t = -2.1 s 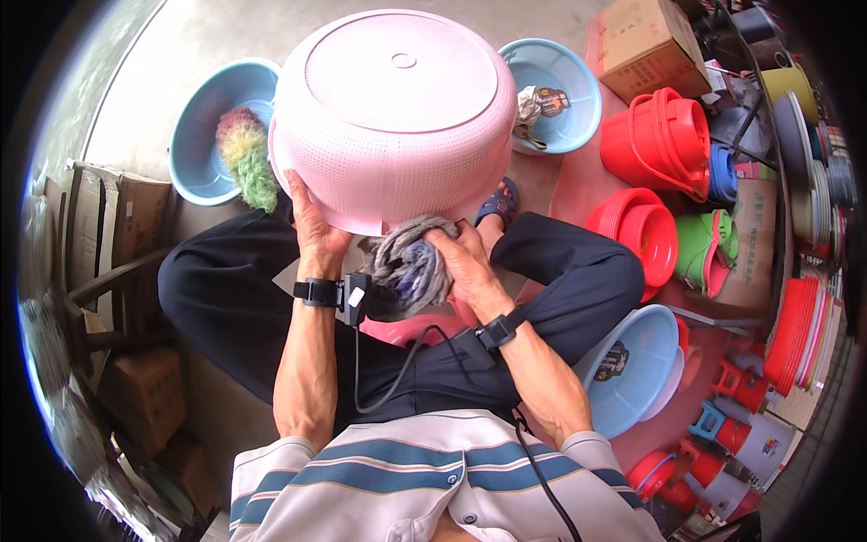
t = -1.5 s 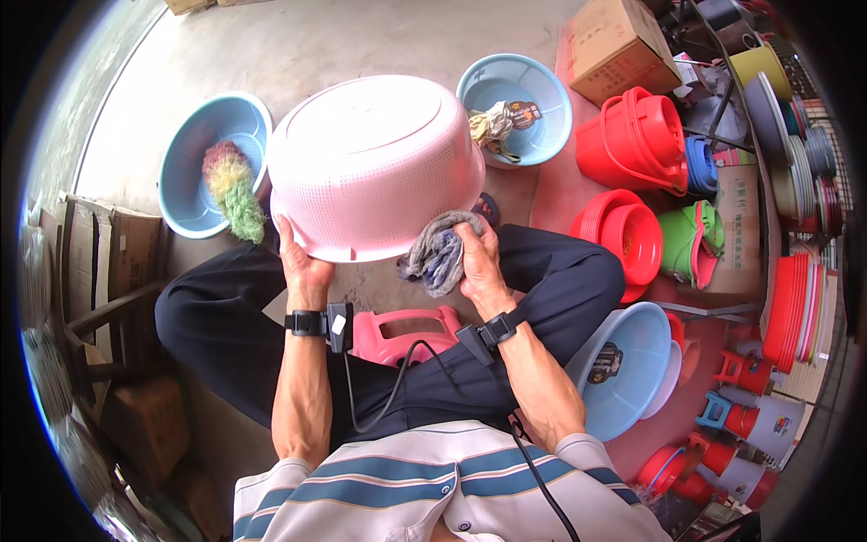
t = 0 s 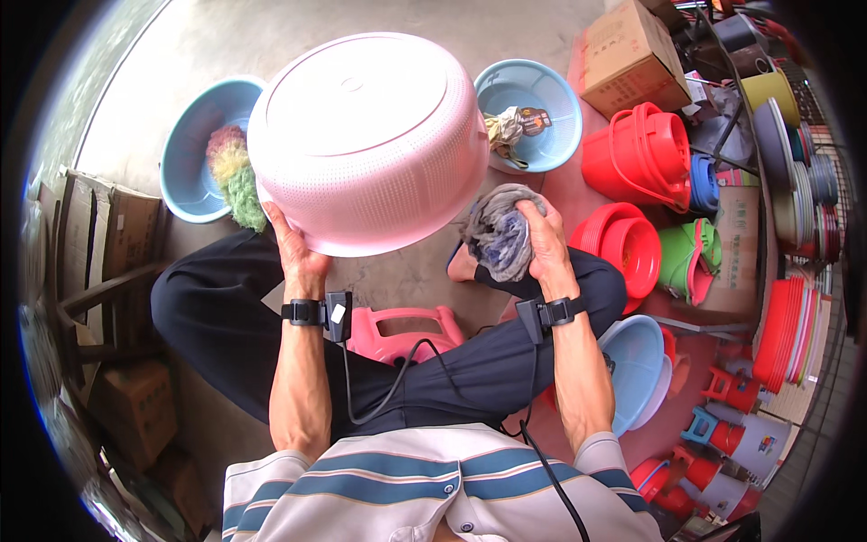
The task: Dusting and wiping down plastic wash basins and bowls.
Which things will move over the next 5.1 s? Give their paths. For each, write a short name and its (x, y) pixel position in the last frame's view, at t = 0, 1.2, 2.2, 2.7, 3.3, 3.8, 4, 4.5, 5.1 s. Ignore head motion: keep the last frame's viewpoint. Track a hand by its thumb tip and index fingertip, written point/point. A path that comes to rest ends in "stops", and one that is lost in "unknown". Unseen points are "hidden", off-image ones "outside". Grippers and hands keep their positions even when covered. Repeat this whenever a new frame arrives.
pink plastic round sieve: (368, 141) (380, 145) (422, 154) (407, 145) (404, 143) (405, 137) (406, 139) (403, 142) (395, 139)
grey cleaning rag: (500, 233) (477, 238) (465, 252) (476, 251) (463, 265) (456, 265) (418, 280) (470, 259) (465, 270)
left hand: (266, 204)/(297, 188) (261, 199)/(293, 188) (338, 199)/(361, 189) (310, 188)/(329, 179) (296, 188)/(318, 176) stops
right hand: (521, 199)/(515, 193) (485, 211)/(476, 204) (483, 227)/(478, 221) (488, 220)/(484, 215) (480, 232)/(472, 226) (478, 232)/(475, 213) (437, 254)/(441, 234) (486, 231)/(482, 222) (484, 227)/(476, 223)

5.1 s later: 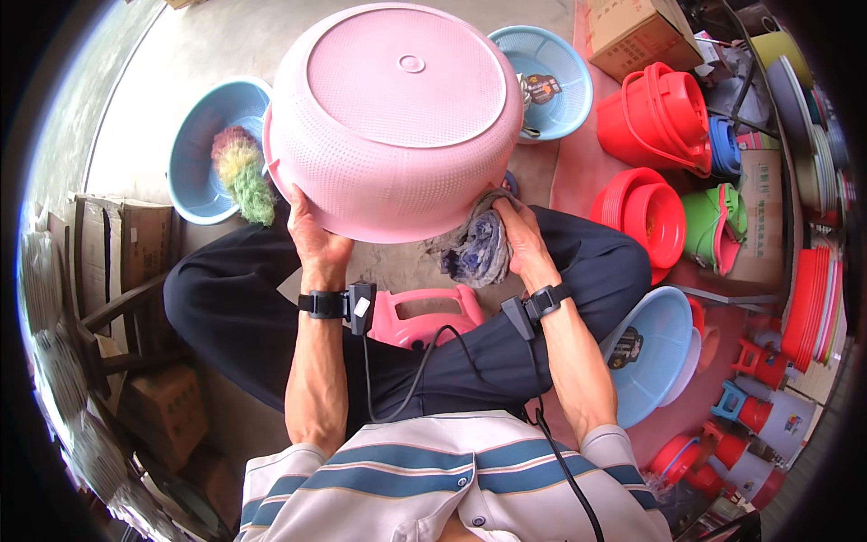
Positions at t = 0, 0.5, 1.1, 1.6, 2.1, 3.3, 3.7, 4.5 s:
pink plastic round sieve: (393, 119) (389, 119) (378, 117) (386, 118) (373, 122) (388, 121) stops
grey cleaning rag: (478, 247) (442, 265) (469, 255) (452, 263) (458, 260) (486, 233) (485, 238) (476, 233)
left hand: (293, 185)/(314, 164) (283, 180)/(306, 159) (283, 185)/(304, 163) (291, 184)/(312, 162) (284, 185)/(307, 164) (277, 183)/(305, 160) stops
right hand: (495, 200)/(486, 198) (455, 221)/(443, 225) (486, 213)/(470, 216) (459, 218)/(451, 221) (472, 217)/(458, 220) (492, 189)/(489, 189) (490, 194)/(483, 192) (481, 192)/(473, 193)

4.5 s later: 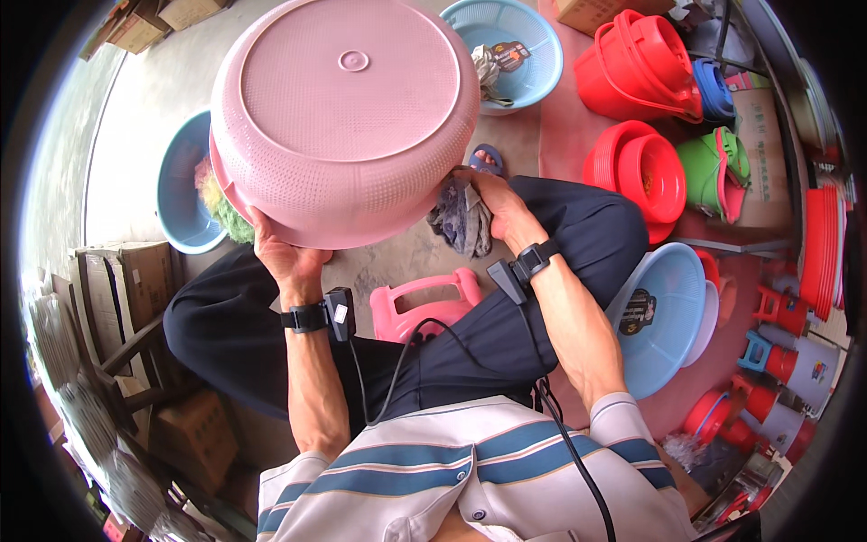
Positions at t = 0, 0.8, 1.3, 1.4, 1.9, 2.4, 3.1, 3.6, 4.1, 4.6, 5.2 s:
pink plastic round sieve: (345, 118) (338, 127) (349, 131) (345, 130) (344, 137) (349, 133) (347, 127) (355, 136) (357, 135) (342, 130) (366, 123)
grey cleaning rag: (459, 215) (397, 270) (463, 223) (455, 226) (392, 270) (474, 215) (457, 222) (464, 219) (464, 215) (453, 229) (462, 239)
left hand: (249, 209)/(269, 182) (254, 209)/(273, 186) (266, 210)/(286, 186) (263, 210)/(284, 186) (268, 213)/(287, 190) (271, 215)/(290, 191) (260, 215)/(278, 188) (274, 216)/(292, 193) (287, 216)/(300, 196) (275, 215)/(292, 190) (292, 193)/(322, 172)
right hand: (458, 173)/(450, 175) (396, 224)/(389, 229) (457, 179)/(453, 185) (454, 182)/(447, 188) (390, 230)/(386, 233) (459, 178)/(457, 180) (463, 173)/(451, 177) (473, 178)/(462, 175) (471, 174)/(458, 170) (460, 184)/(457, 175) (465, 198)/(459, 187)

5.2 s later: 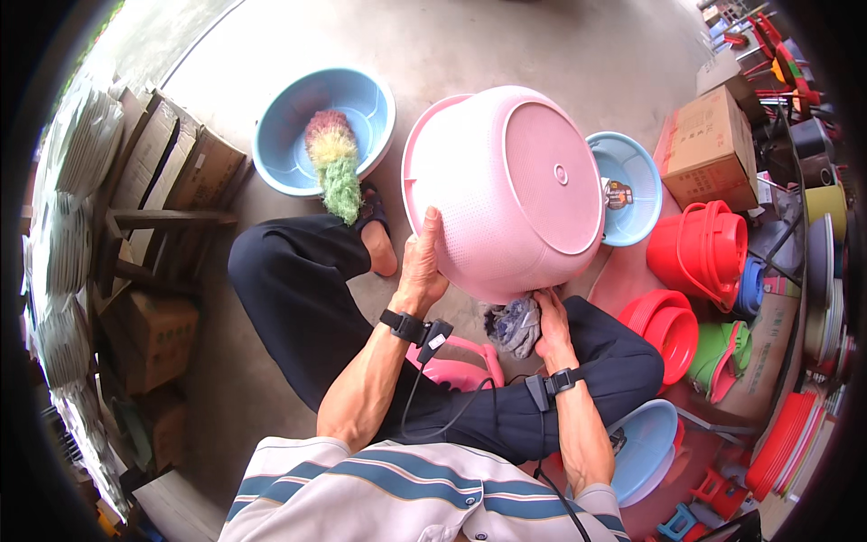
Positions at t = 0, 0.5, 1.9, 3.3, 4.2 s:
pink plastic round sieve: (504, 192) (492, 162) (572, 167) (578, 184) (582, 190)
grey cleaning rag: (513, 324) (518, 314) (513, 294) (517, 253) (437, 218)
left hand: (427, 211)/(450, 208) (459, 200)/(465, 191) (521, 308)/(508, 273) (493, 285)/(521, 275) (405, 182)/(426, 176)
right hand: (536, 294)/(533, 282) (542, 287)/(536, 278) (554, 268)/(540, 261) (558, 283)/(558, 272) (566, 285)/(565, 272)

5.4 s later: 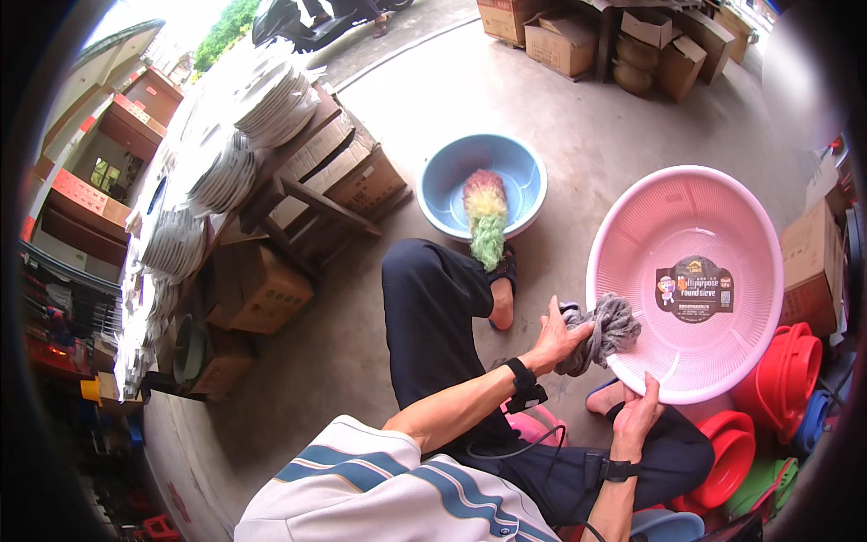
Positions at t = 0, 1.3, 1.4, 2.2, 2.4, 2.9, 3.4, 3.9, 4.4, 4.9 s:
pink plastic round sieve: (685, 285) (693, 293) (696, 297) (686, 299) (684, 286) (669, 320) (666, 317) (611, 324) (603, 319) (603, 333)
grey cleaning rag: (600, 333) (614, 351) (618, 359) (599, 275) (602, 318) (588, 328) (587, 279) (608, 229) (698, 328) (618, 242)
left hand: (594, 327)/(552, 300) (611, 344)/(615, 338) (615, 350)/(620, 345) (597, 276)/(590, 267) (601, 311)/(607, 314) (586, 321)/(576, 324) (590, 275)/(574, 260) (615, 225)/(622, 207) (686, 387)/(698, 383) (629, 237)/(627, 223)
right hand: (652, 377)/(651, 368) (664, 374)/(671, 370) (652, 373)/(658, 369) (669, 397)/(663, 394) (703, 378)/(711, 369) (654, 412)/(668, 395) (664, 413)/(673, 398) (638, 412)/(645, 396) (638, 403)/(648, 385) (634, 411)/(645, 390)

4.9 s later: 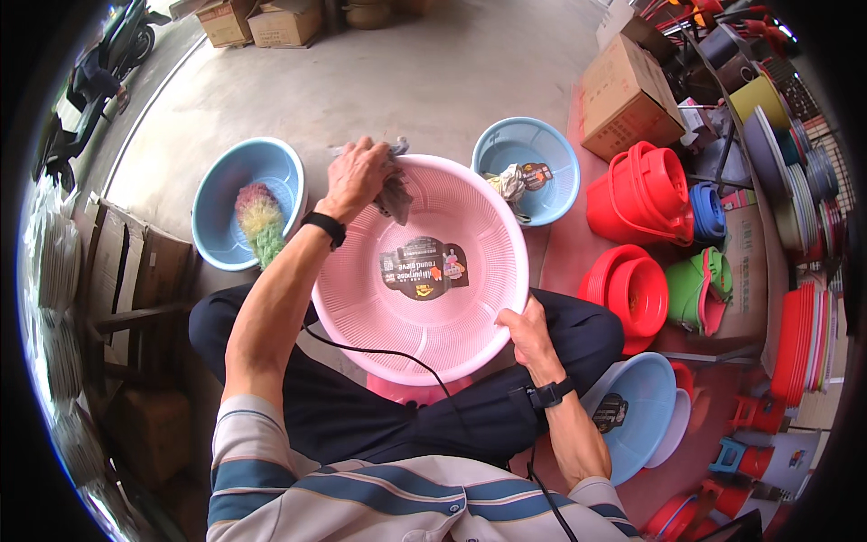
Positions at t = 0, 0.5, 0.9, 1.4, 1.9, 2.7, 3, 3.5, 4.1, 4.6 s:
pink plastic round sieve: (420, 270) (400, 266) (421, 256) (417, 259) (402, 268) (423, 224) (450, 228) (464, 205) (494, 194) (478, 205)
grey cleaning rag: (385, 179) (458, 163) (507, 254) (383, 214) (390, 230) (497, 248) (413, 278) (431, 293) (457, 290) (480, 304)
left hand: (392, 168)/(384, 155) (501, 201)/(501, 180) (514, 232)/(511, 223) (340, 179)/(363, 178) (396, 233)/(353, 220) (485, 268)/(483, 240) (400, 284)/(410, 275) (418, 295)/(433, 279) (437, 298)/(466, 278) (467, 320)/(502, 294)
right hand: (500, 318)/(498, 292) (484, 309)/(482, 287) (500, 301)/(500, 283) (493, 307)/(492, 290) (477, 319)/(474, 297) (500, 288)/(501, 281) (527, 285)/(527, 272) (537, 268)/(542, 248) (551, 269)/(559, 245) (533, 277)/(533, 260)

